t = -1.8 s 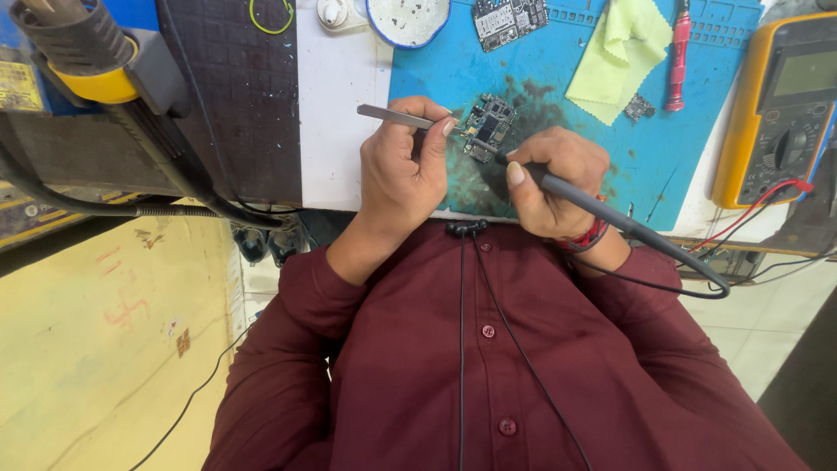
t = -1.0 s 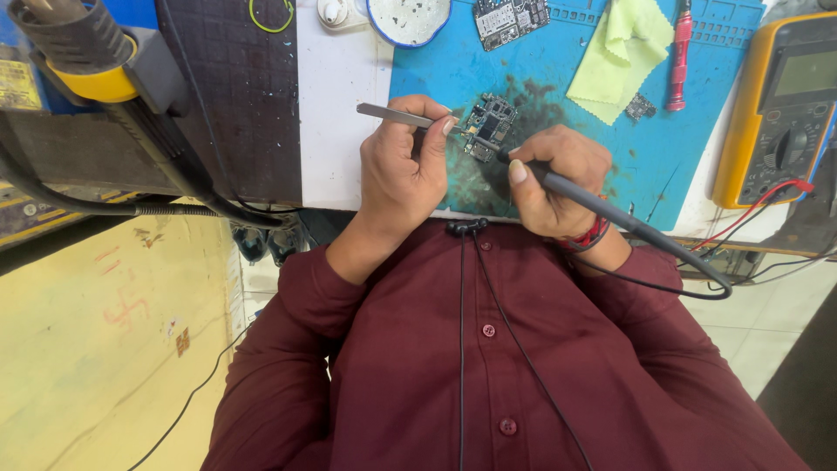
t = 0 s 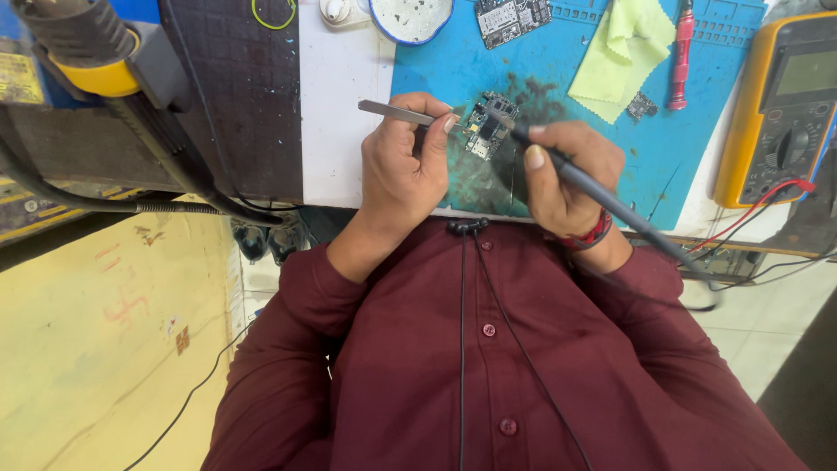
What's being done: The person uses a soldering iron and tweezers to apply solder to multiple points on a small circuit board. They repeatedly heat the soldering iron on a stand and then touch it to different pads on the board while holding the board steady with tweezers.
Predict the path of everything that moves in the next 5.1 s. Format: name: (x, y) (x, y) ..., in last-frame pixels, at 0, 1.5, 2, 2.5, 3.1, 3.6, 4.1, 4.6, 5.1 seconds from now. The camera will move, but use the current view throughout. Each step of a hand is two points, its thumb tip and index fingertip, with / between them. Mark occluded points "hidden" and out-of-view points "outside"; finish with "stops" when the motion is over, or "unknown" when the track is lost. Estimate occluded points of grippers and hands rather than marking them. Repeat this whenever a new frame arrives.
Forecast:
metal tweezers: (411, 116) (376, 106) (343, 51) (348, 50) (387, 95) (430, 113) (431, 115) (424, 112) (423, 111)
grey soldering iron: (582, 181) (510, 152) (518, 151) (516, 150) (592, 154) (598, 171) (591, 172) stops
small circuit board with black chip: (489, 124) (474, 111) stops
left hand: (448, 115)/(439, 110) (414, 96)/(402, 84) (384, 32)/(372, 28) (386, 33)/(375, 31) (433, 90)/(420, 83) (467, 108)/(463, 105) (470, 112)/(464, 106) (464, 106)/(454, 106) (464, 107)/(454, 106)
right hand: (534, 147)/(536, 131) (488, 132)/(495, 96) (478, 141)/(504, 96) (478, 143)/(504, 98) (560, 114)/(576, 80) (549, 137)/(548, 134) (541, 140)/(542, 139) stops

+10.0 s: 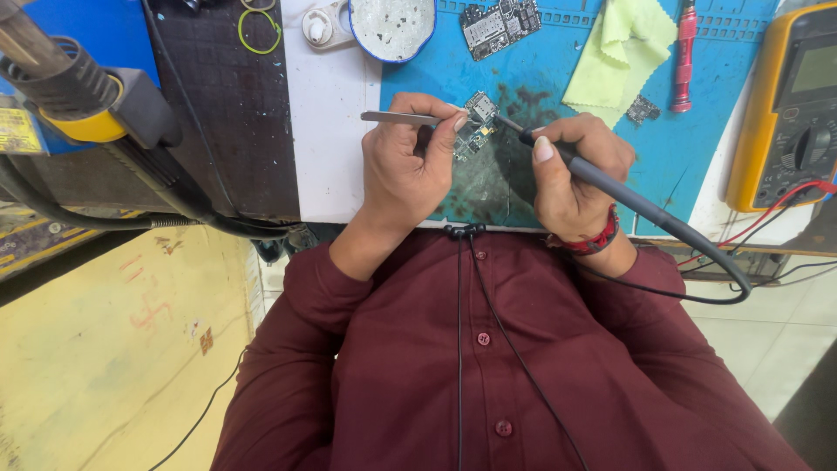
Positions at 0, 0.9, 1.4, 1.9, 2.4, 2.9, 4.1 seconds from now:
grey soldering iron: (595, 177) (594, 178) (586, 180) (585, 180) (585, 180) (583, 182) (553, 181)
right hand: (543, 140)/(544, 140) (543, 142)/(544, 143) (537, 144)/(540, 144) (536, 145)/(539, 146) (537, 145)/(538, 145) (534, 148)/(536, 148) (520, 135)/(521, 107)

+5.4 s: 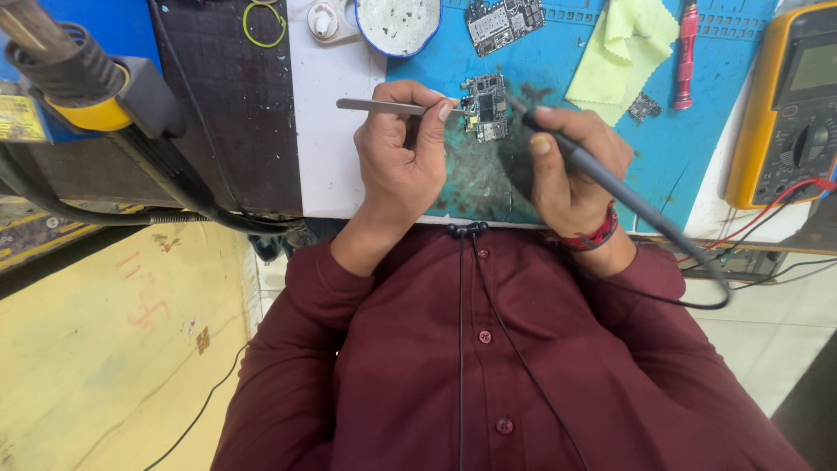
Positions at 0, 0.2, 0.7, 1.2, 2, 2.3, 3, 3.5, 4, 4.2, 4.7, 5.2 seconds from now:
grey soldering iron: (602, 175) (588, 190) (577, 190) stops
right hand: (539, 131)/(547, 117) (531, 149)/(536, 144) (519, 154)/(527, 153) stops

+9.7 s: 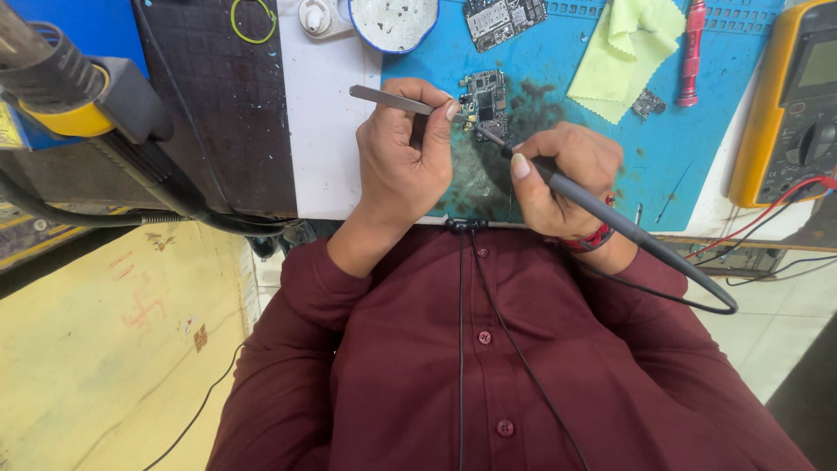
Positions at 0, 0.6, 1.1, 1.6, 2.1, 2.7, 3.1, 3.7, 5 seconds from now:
metal tweezers: (408, 105) (408, 104) (406, 102) (390, 82) (390, 69) (387, 77) (390, 101) (394, 128) (396, 136)
grey soldering iron: (577, 192) (579, 196) (578, 189) (515, 135) (521, 134) (557, 129) (677, 101) (579, 174) (567, 182)
left hand: (453, 102)/(437, 100) (453, 102)/(438, 100) (451, 99)/(435, 97) (434, 77)/(419, 71) (435, 64)/(419, 59) (435, 71)/(419, 63) (435, 99)/(427, 87) (432, 118)/(424, 115) (435, 124)/(427, 123)
right hand: (518, 153)/(529, 155) (519, 155)/(530, 156) (519, 148)/(527, 146) (498, 137)/(499, 83) (480, 131)/(502, 70) (524, 110)/(568, 51) (619, 71)/(624, 44) (516, 130)/(521, 132) (501, 141)/(509, 139)

